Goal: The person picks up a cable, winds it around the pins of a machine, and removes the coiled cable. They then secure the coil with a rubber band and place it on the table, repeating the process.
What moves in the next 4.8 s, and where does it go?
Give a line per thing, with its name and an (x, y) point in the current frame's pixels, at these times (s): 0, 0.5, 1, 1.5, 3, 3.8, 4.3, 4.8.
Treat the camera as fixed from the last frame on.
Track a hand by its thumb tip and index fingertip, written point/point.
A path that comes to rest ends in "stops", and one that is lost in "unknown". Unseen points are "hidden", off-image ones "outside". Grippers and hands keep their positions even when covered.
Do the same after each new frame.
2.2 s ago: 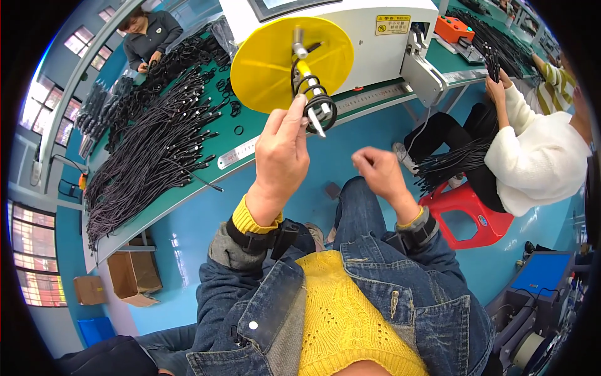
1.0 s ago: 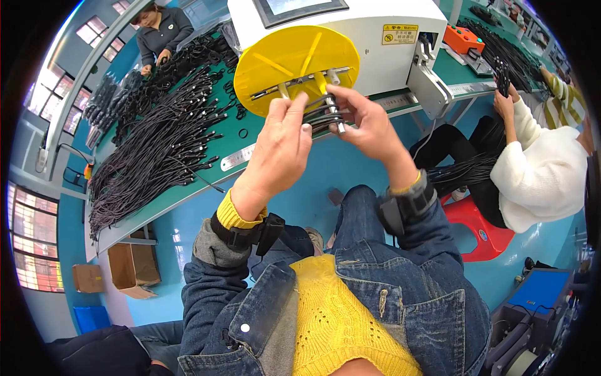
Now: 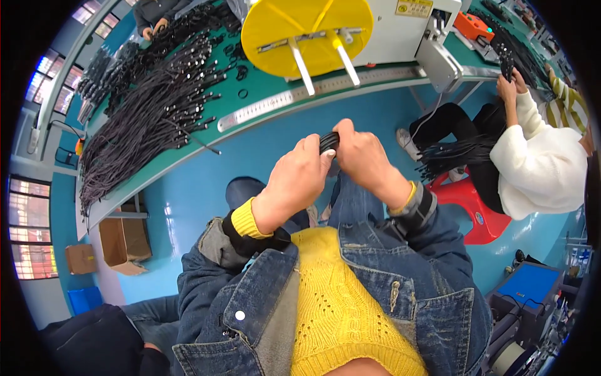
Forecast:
black cable: (329, 143) (296, 175) (303, 189) (299, 187) (284, 170) (280, 167) (293, 171) hidden
left hand: (322, 151)/(316, 143) (308, 175)/(305, 187) (317, 188)/(317, 194) (310, 199)/(307, 204) (295, 171)/(295, 175) (301, 183)/(295, 166) (299, 182)/(297, 177) (141, 88)/(142, 90)
right hand: (339, 143)/(345, 132) (305, 171)/(306, 160) (313, 181)/(312, 171) (303, 187)/(298, 182) (307, 182)/(302, 186) (301, 169)/(302, 165) (278, 177)/(291, 165) (301, 182)/(312, 182)

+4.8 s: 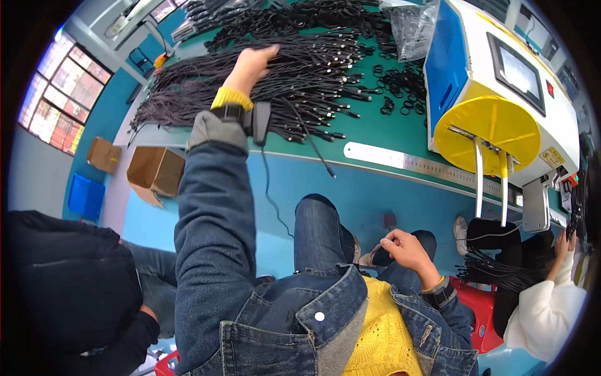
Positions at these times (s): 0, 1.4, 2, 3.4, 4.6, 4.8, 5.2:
black cable: hidden hidden hidden (349, 265) (465, 144) (464, 152) (402, 201)
left hand: (277, 52)/(275, 54) (268, 133)/(269, 126) (242, 120)/(233, 121) (351, 268)/(352, 265) (462, 150)/(464, 143) (461, 153)/(462, 145) (466, 148)/(467, 139)
right hand: (385, 242)/(390, 244) (377, 227)/(380, 213) (333, 138)/(334, 120) (396, 285)/(390, 277) (497, 165)/(496, 167) (483, 205)/(483, 206) (456, 258)/(454, 259)

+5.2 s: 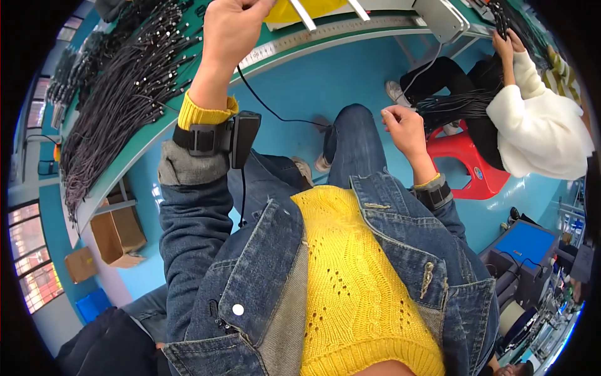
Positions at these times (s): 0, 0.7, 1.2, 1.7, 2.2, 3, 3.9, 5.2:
black cable: (252, 89) outside (318, 5) (330, 4) (323, 5) (337, 9) (296, 138) (283, 149)
left hand: outside (274, 22)/(271, 7) (291, 32)/(284, 6) (319, 15)/outside (312, 14)/outside (333, 23)/(316, 19) (311, 133)/(310, 143) (295, 162)/(294, 166)
right hand: (384, 111)/(385, 113) (380, 121)/(380, 123) (376, 117)/(375, 120) (347, 26)/(349, 20) (334, 24)/outside (336, 21)/(348, 5) (301, 134)/(301, 121) (287, 148)/(279, 143)

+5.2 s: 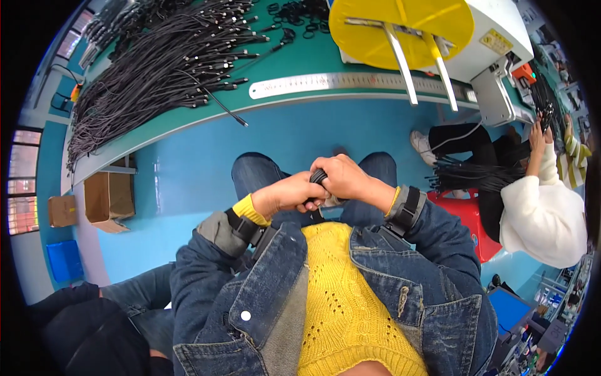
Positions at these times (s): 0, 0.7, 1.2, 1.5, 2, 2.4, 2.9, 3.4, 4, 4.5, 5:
black cable: (317, 179) (250, 155) (307, 145) (333, 154) (347, 179) (331, 165) (331, 162) hidden hidden hidden hidden
black rubber band: hidden (286, 47) (333, 158) (357, 178) (345, 164) hidden hidden hidden hidden hidden hidden
left hand: (326, 195)/(324, 198) (267, 159)/(269, 155) (328, 155)/(328, 151) (352, 169)/(350, 162) (349, 201)/(352, 194) (344, 192)/(347, 167) (336, 180)/(332, 173) (150, 31)/(151, 29) (132, 93)/(132, 92) (126, 119)/(122, 115) (143, 136)/(137, 136)
right hand: (322, 178)/(314, 171) (291, 48)/(296, 50) (339, 152)/(336, 159) (370, 174)/(359, 171) (350, 184)/(338, 156) (352, 173)/(349, 170) (318, 162)/(331, 159) (330, 180)/(337, 187) (330, 184)/(335, 187) (327, 181)/(332, 184) (320, 181)/(325, 185)

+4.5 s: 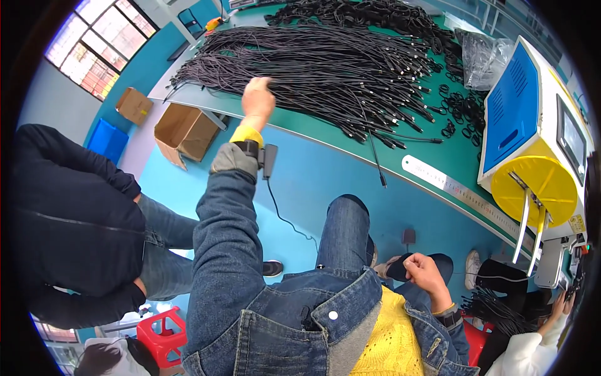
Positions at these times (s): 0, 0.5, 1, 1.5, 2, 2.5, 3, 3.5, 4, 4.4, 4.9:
black cable: hidden hidden (230, 82) (359, 263) (374, 274) (446, 245) (498, 282) (527, 211) (525, 195) (521, 193) (523, 197)
left hand: (271, 90)/(270, 83) (276, 116)/(269, 110) (234, 71)/(239, 75) (369, 276)/(367, 275) (365, 271)/(360, 265) (416, 238)/(417, 225) (494, 304)/(513, 270) (522, 207)/(530, 206) (523, 198)/(528, 193) (512, 196)/(515, 189) (509, 197)/(513, 189)
right hand: (405, 264)/(406, 268) (400, 261)/(401, 265) (400, 262)/(401, 263) (415, 269)/(413, 258) (486, 292)/(479, 296) (478, 300)/(480, 292) (523, 282)/(536, 268) (529, 242)/(537, 236) (529, 215)/(528, 221) (498, 249)/(495, 255) (457, 300)/(454, 302)

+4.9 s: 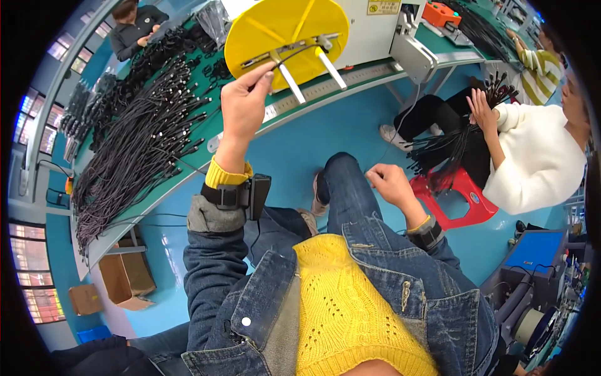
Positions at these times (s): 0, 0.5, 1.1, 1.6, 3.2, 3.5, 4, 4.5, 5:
black cable: (285, 59) (299, 65) (314, 67) (310, 70) (333, 78) (352, 140) (309, 179) (308, 200) (307, 206)
left hand: (270, 76)/(271, 67) (278, 98)/(276, 83) (305, 89)/(302, 63) (305, 87)/(277, 54) (326, 92)/(316, 82) (346, 153)/(333, 144) (321, 181)/(324, 190) (327, 199)/(323, 208) (321, 200)/(315, 214)
right hand: (369, 174)/(371, 178) (365, 174)/(367, 177) (365, 163)/(366, 165) (325, 92)/(335, 55) (323, 86)/(336, 73) (339, 139)/(348, 129) (309, 177)/(312, 164) (313, 189)/(315, 179) (312, 193)/(311, 186)

